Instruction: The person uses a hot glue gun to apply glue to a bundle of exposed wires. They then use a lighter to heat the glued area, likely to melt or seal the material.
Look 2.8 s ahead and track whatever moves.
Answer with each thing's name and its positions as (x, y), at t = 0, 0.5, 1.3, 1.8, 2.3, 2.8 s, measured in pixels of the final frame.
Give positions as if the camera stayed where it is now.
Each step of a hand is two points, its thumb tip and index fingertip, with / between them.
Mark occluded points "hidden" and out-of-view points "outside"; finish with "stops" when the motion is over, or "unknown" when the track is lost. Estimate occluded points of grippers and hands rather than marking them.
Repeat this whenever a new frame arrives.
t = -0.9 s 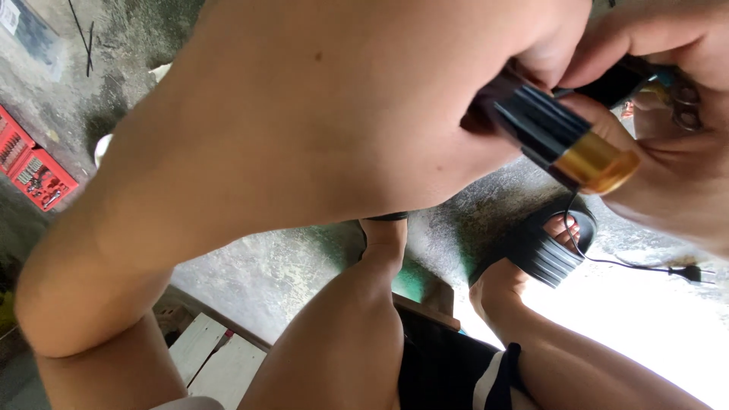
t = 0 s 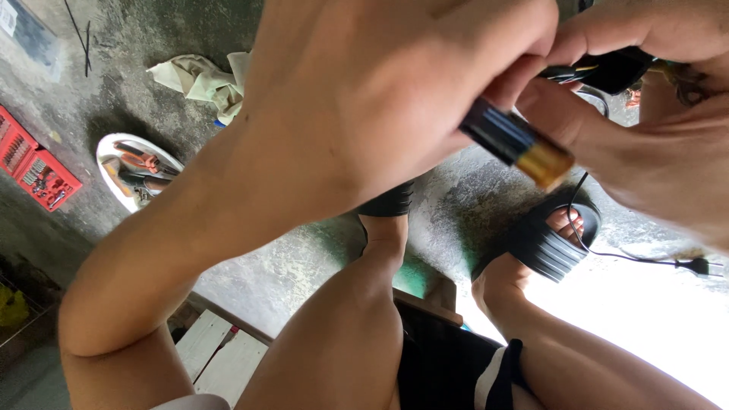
black tool with amber end cap: (513, 141) (569, 42) (564, 76) (558, 82) hidden hidden
wire bundle with white connector: (609, 71) (603, 88) (653, 96) (650, 95) (624, 92) (655, 89)
left hand: (465, 62)/(469, 72) (516, 67)/(475, 47) (505, 85)/(510, 36) (517, 88)/(497, 49) unknown
right hand: (513, 93)/(532, 60) (506, 111)/(495, 63) (517, 109)/(516, 78) (524, 102)/(523, 80) (553, 119)/(576, 81) (576, 98)/(608, 65)

